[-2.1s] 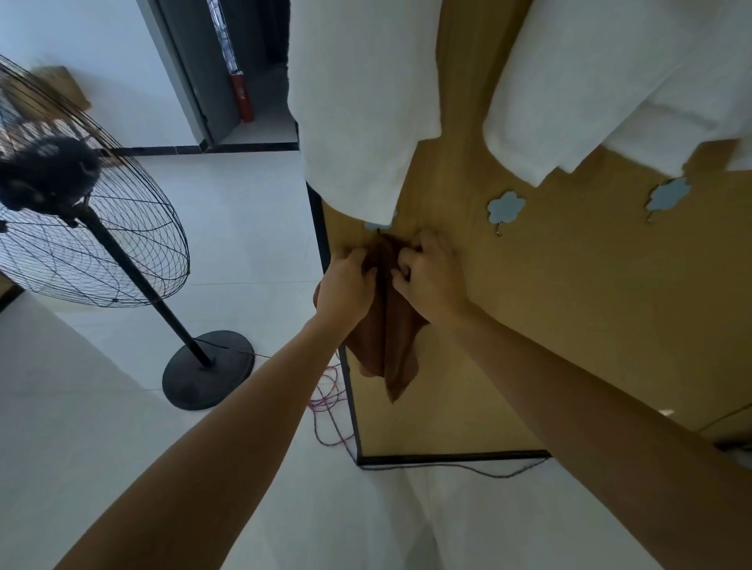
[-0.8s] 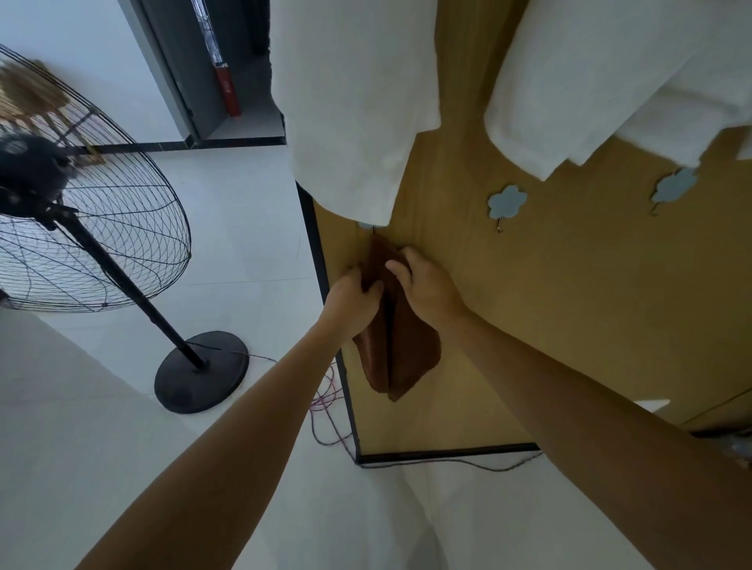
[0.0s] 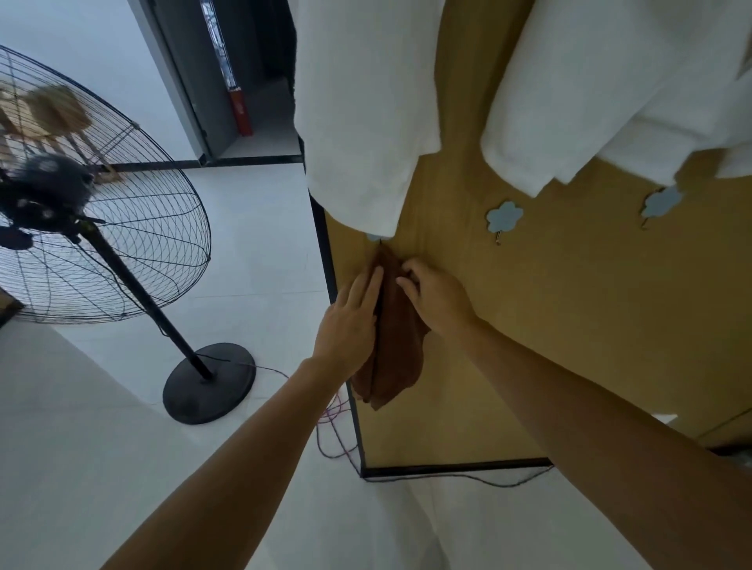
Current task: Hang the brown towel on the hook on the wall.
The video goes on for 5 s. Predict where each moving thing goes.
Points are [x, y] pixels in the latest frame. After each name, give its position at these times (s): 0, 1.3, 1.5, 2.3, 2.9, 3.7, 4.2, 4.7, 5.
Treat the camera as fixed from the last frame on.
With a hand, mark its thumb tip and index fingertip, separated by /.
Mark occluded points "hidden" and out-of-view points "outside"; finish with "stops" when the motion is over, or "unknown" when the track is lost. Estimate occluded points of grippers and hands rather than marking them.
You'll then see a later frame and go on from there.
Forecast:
brown towel: [394, 331] [383, 313] [383, 313] [383, 313] hidden hidden hidden hidden hidden
left hand: [375, 310]/[375, 269] [392, 374]/[354, 322] [394, 440]/[347, 388] unknown
right hand: [399, 275]/[402, 268] [420, 380]/[430, 320] [424, 439]/[425, 374] outside unknown

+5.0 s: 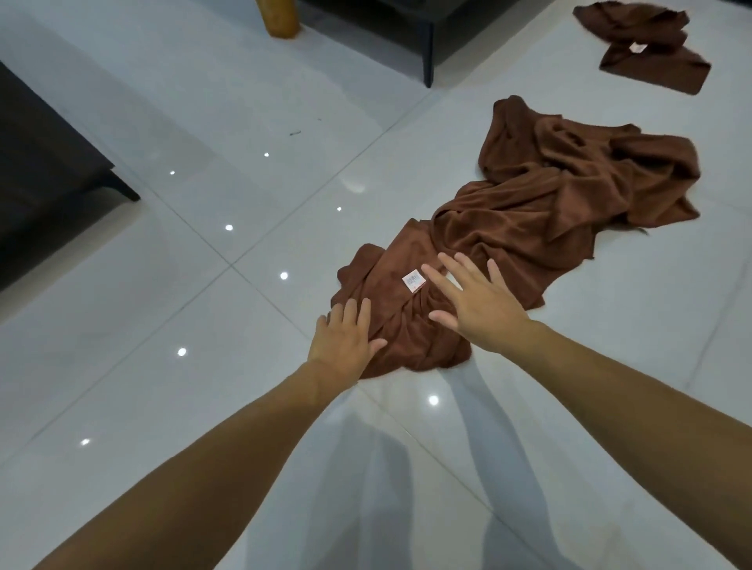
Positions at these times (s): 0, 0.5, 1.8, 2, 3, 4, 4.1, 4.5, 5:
brown towel: [399, 301] [392, 304] [395, 335] [412, 329] [402, 241] [414, 258] [414, 253] [412, 245] [410, 238]
left hand: [383, 336]/[363, 295] [361, 367]/[350, 335] [407, 322]/[398, 325] [445, 318]/[435, 333] [371, 153]/[411, 166] [411, 187]/[427, 195] [406, 180]/[422, 189] [403, 166]/[422, 177] [392, 210]/[388, 194]
right hand: [429, 310]/[426, 262] [422, 303]/[420, 259] [414, 229]/[444, 253] [431, 203]/[458, 234] [446, 225]/[443, 216] [472, 188]/[492, 201] [465, 191]/[476, 225] [456, 203]/[437, 227] [516, 153]/[515, 143]

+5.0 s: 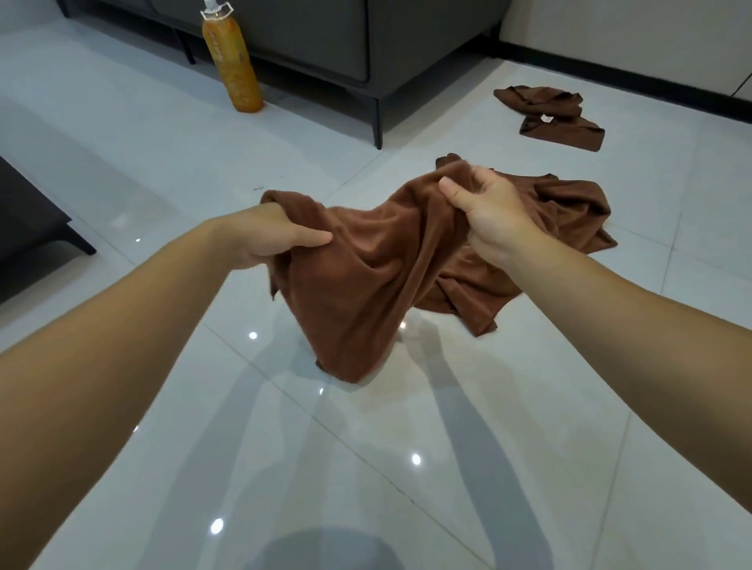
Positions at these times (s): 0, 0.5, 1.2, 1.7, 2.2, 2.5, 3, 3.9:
brown towel: [362, 268] [380, 249] [361, 218] [347, 208] [345, 195] [339, 196] [340, 198] outside
left hand: [337, 234]/[335, 223] [256, 183]/[264, 160] [187, 115]/[188, 106] [201, 126]/[214, 112] [192, 109]/[184, 103] [179, 92]/[172, 87] [192, 128]/[189, 120] outside
right hand: [440, 182]/[439, 174] [499, 110]/[500, 129] [483, 106]/[494, 116] [482, 110]/[475, 92] [483, 79]/[479, 100] [460, 107]/[464, 84] [453, 114]/[462, 119] outside

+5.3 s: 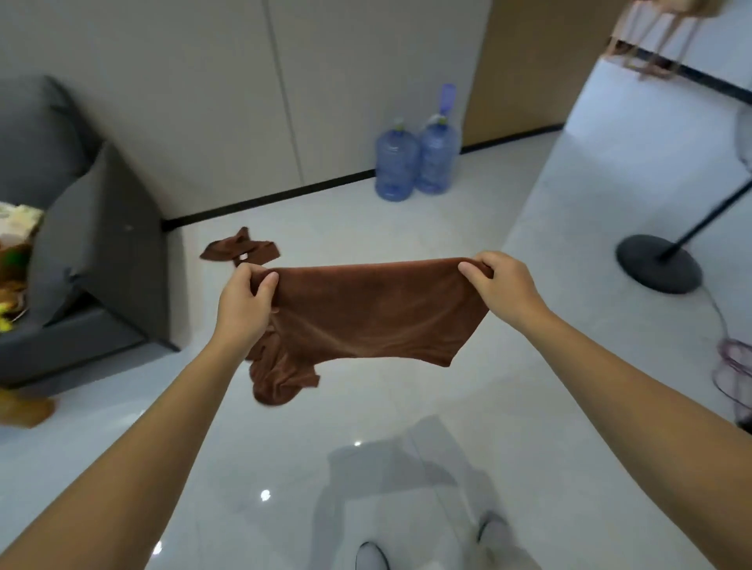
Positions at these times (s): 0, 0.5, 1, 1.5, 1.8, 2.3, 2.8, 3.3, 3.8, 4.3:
brown towel: [374, 310] [678, 431] outside outside hidden hidden outside outside outside outside
left hand: [271, 271]/[271, 276] [581, 292]/[567, 295] outside outside unknown
right hand: [462, 263]/[466, 277] outside outside unknown

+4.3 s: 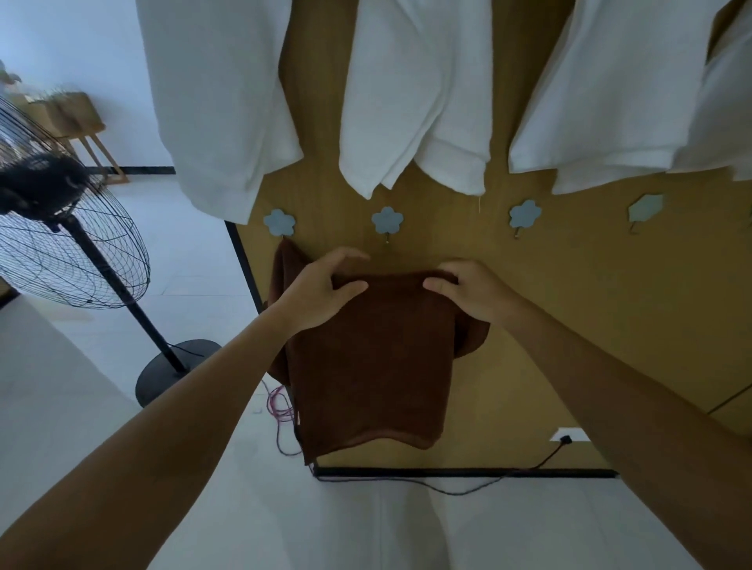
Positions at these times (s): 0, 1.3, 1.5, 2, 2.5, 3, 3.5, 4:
brown towel: [376, 355] [388, 295] [392, 302] [401, 306] [394, 307] [391, 302] [395, 319] [399, 314]
left hand: [364, 283]/[369, 260] [357, 253]/[368, 227] [363, 255]/[370, 243] [388, 273]/[368, 258] [375, 266]/[364, 268] [373, 269]/[368, 271] [377, 268]/[376, 265] [388, 284]/[365, 280]
right hand: [423, 280]/[430, 292] [415, 249]/[398, 236] [403, 251]/[395, 239] [391, 261]/[400, 246] [404, 276]/[415, 269] [402, 262]/[406, 260] [405, 255]/[408, 259] [410, 266]/[419, 267]

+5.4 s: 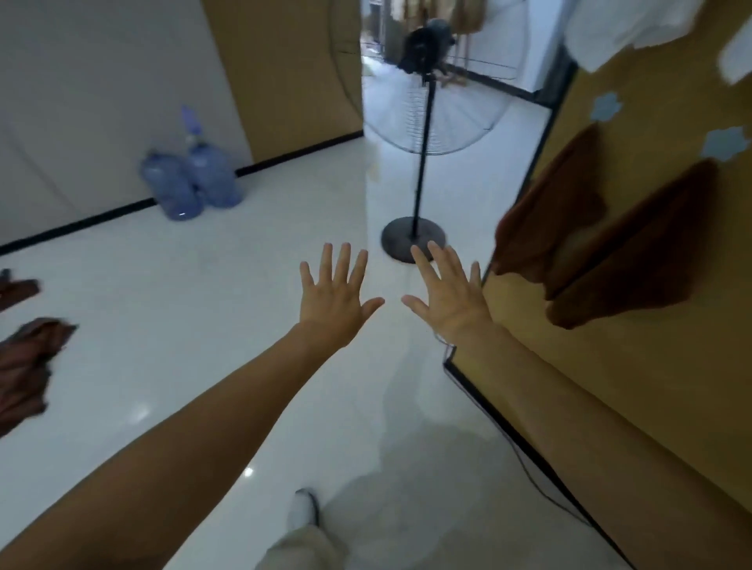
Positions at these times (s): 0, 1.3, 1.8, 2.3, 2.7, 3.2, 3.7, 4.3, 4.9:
brown towel: [18, 400] [18, 400] [18, 400] [18, 400] [18, 400] [18, 400] outside outside outside
left hand: [383, 295]/[363, 245] outside outside outside outside outside [12, 400]/outside outside outside
right hand: [404, 291]/[418, 243] outside outside outside outside outside [1, 385]/outside [4, 383]/outside outside

